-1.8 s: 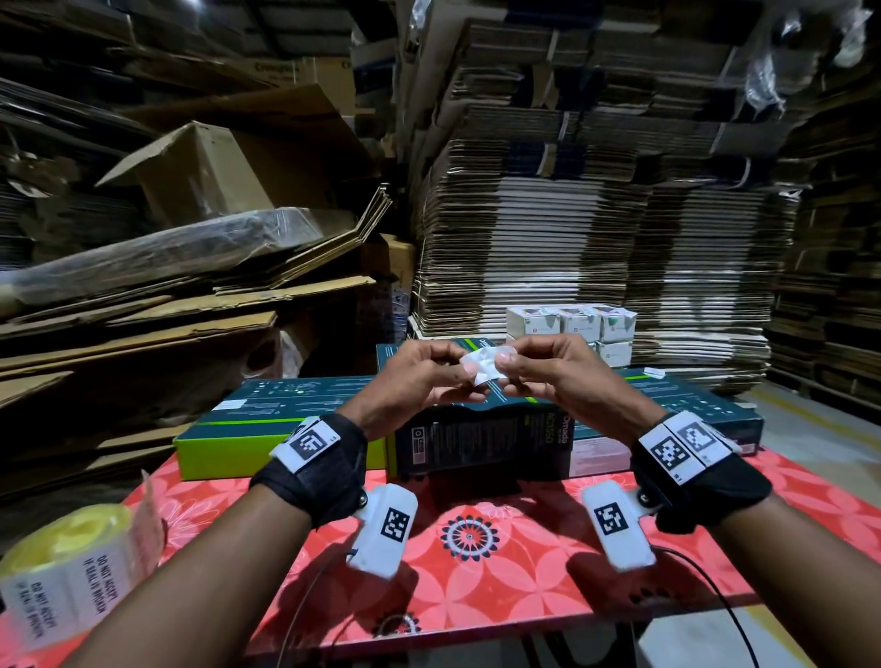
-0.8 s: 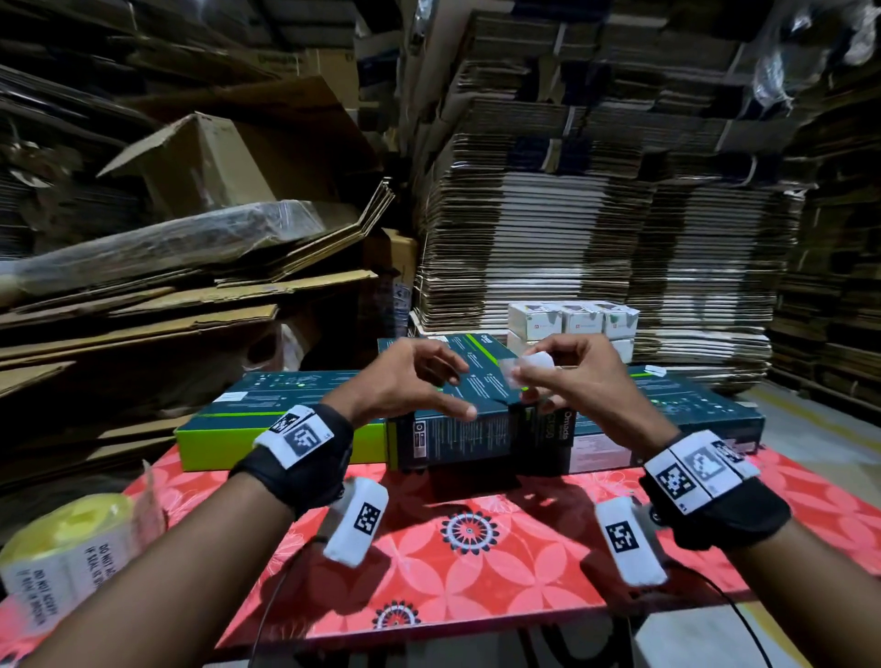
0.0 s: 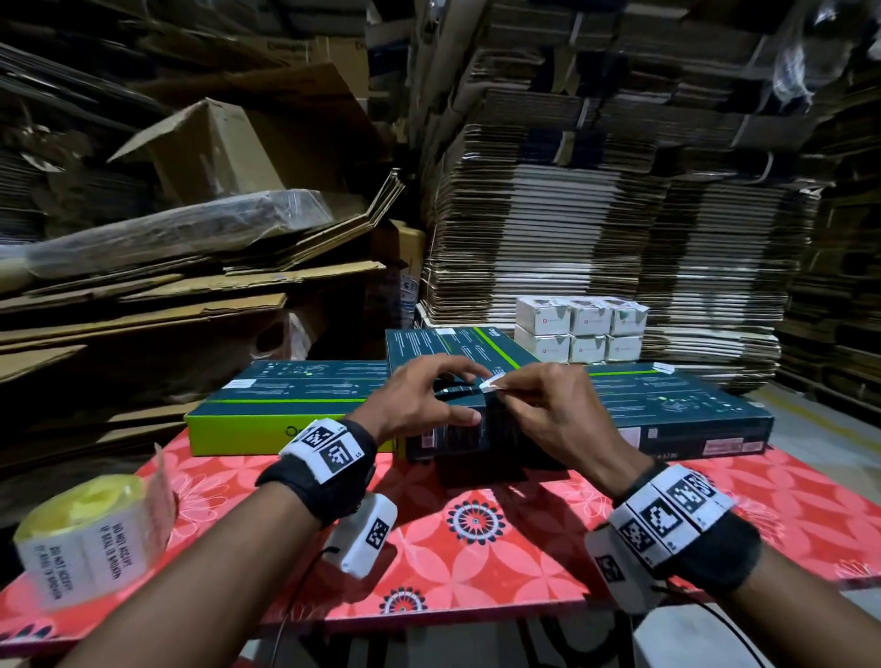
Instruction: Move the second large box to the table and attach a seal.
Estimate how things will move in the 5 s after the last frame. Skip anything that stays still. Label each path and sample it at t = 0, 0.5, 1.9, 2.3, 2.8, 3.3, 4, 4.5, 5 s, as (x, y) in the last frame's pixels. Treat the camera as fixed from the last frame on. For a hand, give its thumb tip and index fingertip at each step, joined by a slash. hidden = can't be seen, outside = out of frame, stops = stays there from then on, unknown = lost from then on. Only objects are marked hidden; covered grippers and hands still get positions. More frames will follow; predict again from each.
white seal sticker: (491, 383) (488, 393) (496, 406) (500, 411) (493, 412) stops
left hand: (485, 419)/(491, 375) (482, 415)/(491, 389) (478, 415)/(499, 387) (471, 417)/(499, 393) (469, 418)/(499, 394) (469, 418)/(499, 394) (470, 417)/(493, 397) (476, 413)/(496, 392) (493, 426)/(488, 383)
right hand: (502, 394)/(491, 390) (495, 398)/(483, 387) (502, 418)/(497, 415) (482, 405)/(488, 398) (507, 416)/(493, 402) (484, 426)/(504, 401) (476, 444)/(503, 405) (513, 429)/(503, 399) (501, 422)/(500, 395)

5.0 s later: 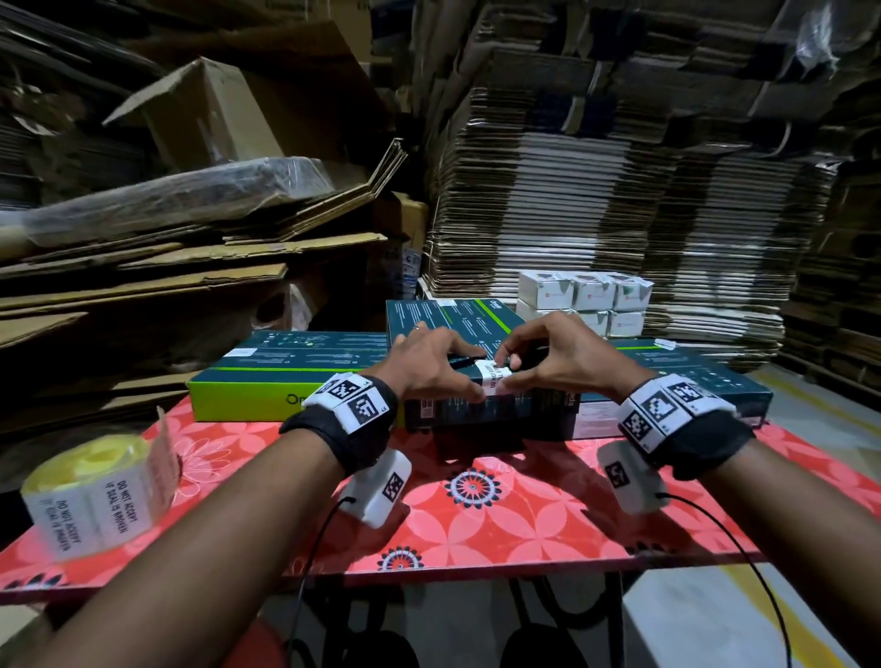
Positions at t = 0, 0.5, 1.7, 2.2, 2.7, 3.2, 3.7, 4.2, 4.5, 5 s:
right hand: (500, 391)/(500, 365) (514, 385)/(500, 366) (474, 352)/(470, 351) (473, 350)/(476, 358) (486, 404)/(488, 364) (481, 387)/(488, 360) (504, 392)/(500, 358) (514, 395)/(502, 359) (523, 394)/(503, 357) (508, 392)/(502, 358)

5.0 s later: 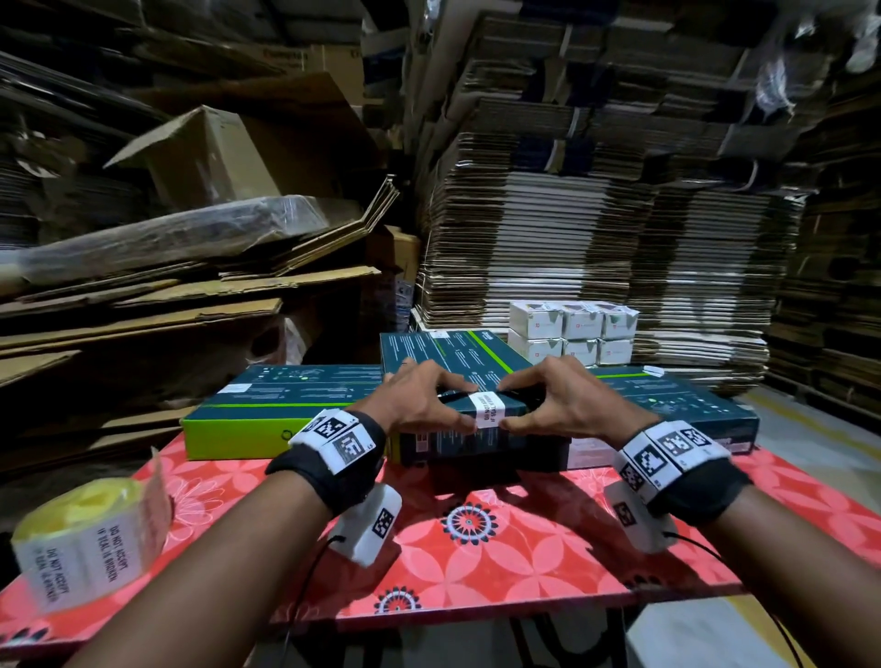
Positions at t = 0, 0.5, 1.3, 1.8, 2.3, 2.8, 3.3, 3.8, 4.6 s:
large dark teal box with green stripe: (469, 391) (467, 392) (448, 385) (455, 384) (454, 386) (417, 384) (358, 380) (324, 378) (319, 374)
left hand: (483, 428)/(477, 390) (439, 391)/(434, 374) (416, 373)/(437, 359) (438, 404)/(450, 371) (450, 405)/(436, 361) (393, 392)/(375, 366) (297, 367)/(266, 377) (243, 372)/(228, 370) (283, 387)/(285, 364)
right hand: (501, 424)/(495, 390) (524, 439)/(528, 380) (475, 416)/(478, 377) (458, 428)/(471, 385) (520, 427)/(516, 380) (488, 422)/(479, 376) (432, 411)/(425, 370) (402, 407)/(398, 367) (398, 404)/(393, 363)

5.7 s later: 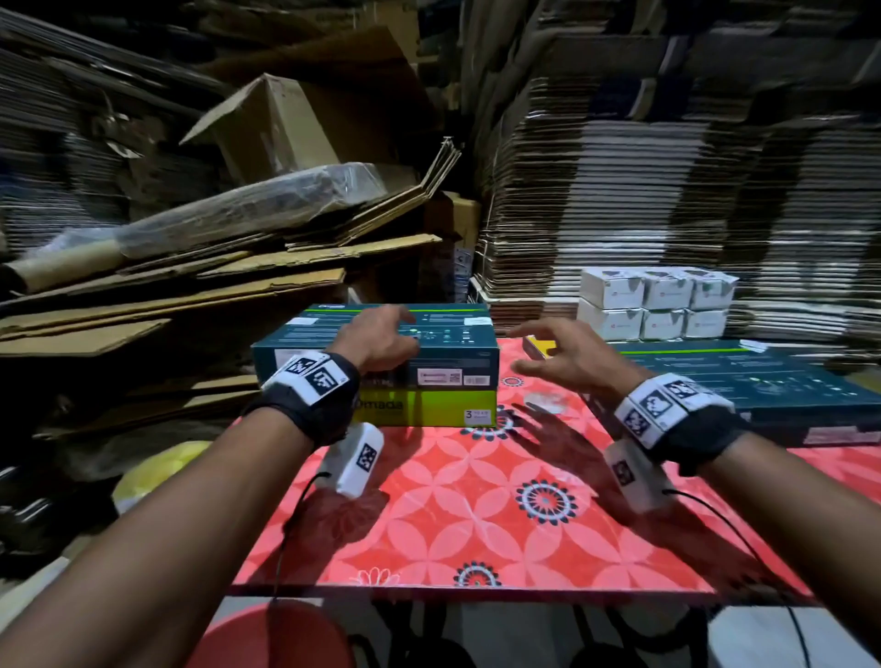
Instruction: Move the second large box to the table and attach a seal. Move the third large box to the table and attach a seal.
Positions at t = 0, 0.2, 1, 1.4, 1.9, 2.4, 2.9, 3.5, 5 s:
large dark teal box with green stripe: (736, 393) (736, 393) (727, 399) (720, 411) (741, 415) (717, 438) (707, 437) (693, 441) (676, 430)
white seal sticker: (753, 346) (753, 346) (753, 346) (753, 346) (753, 346) hidden hidden hidden (751, 454)
left hand: (415, 345)/(413, 319) (505, 347)/(502, 322) (653, 417)/(661, 399) (607, 400)/(613, 392) (698, 430)/(713, 404) (605, 415)/(633, 409) (830, 499)/(744, 466) (812, 531)/(725, 451) (734, 490)/(734, 436)
right hand: (513, 367)/(508, 334) (607, 379)/(601, 357) (737, 412)/(757, 389) (741, 444)/(763, 429) (794, 459)/(775, 405) (752, 485)/(765, 466) (878, 474)/(776, 445) (841, 503)/(763, 440) (785, 449)/(752, 426)

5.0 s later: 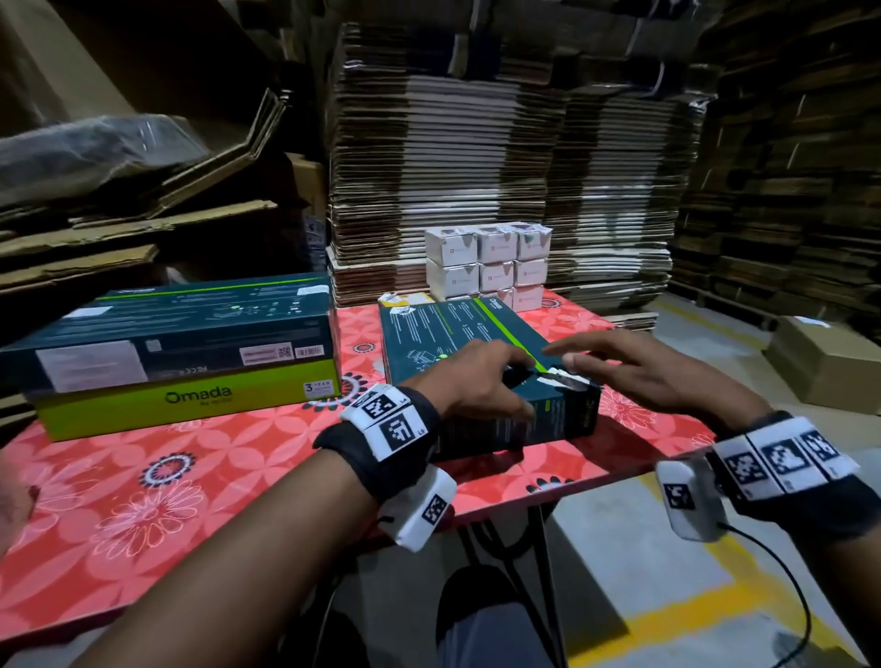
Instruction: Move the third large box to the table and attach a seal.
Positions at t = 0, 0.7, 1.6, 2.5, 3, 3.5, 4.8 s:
white seal sticker: (562, 379) (550, 383) (542, 361) (493, 366) (497, 365) (490, 372) (501, 369)
left hand: (529, 412)/(533, 366) (524, 412)/(521, 369) (537, 367)/(518, 317) (503, 355)/(493, 364) (499, 362)/(499, 365) stops
right hand: (561, 370)/(540, 355) (558, 376)/(556, 379) (552, 345)/(543, 351) (513, 370)/(513, 353) (510, 361)/(507, 355) (512, 365)/(505, 362) (527, 373)/(516, 360)

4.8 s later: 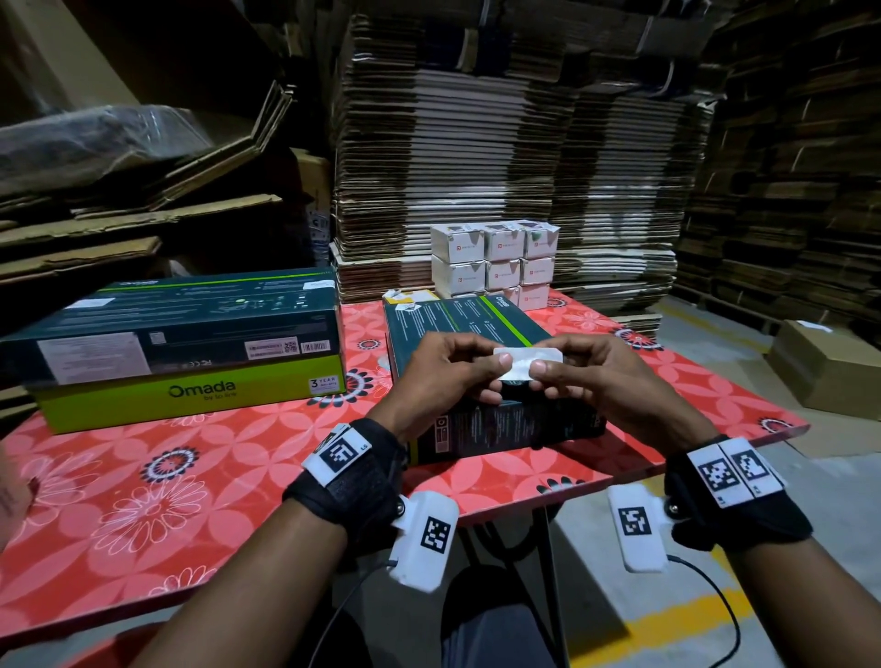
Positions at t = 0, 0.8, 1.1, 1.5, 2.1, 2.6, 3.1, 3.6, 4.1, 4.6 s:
white seal sticker: (526, 362) (508, 382) (507, 385) (510, 390) (511, 396) (513, 402) stops
left hand: (506, 359)/(507, 359) (482, 387)/(503, 341) (488, 409)/(507, 373) (491, 418)/(514, 384) (492, 417)/(511, 382) (497, 419)/(514, 379) (499, 420)/(502, 378) (492, 414)/(504, 371) (486, 414)/(500, 361) (486, 412)/(497, 359)
right hand: (539, 371)/(527, 358) (538, 403)/(529, 391) (527, 408)/(520, 393) (523, 410)/(518, 400) (520, 422)/(510, 411) (526, 432)/(510, 419) (510, 412)/(506, 399) (536, 411)/(537, 403) (524, 419)/(515, 400) (507, 416)/(506, 391)

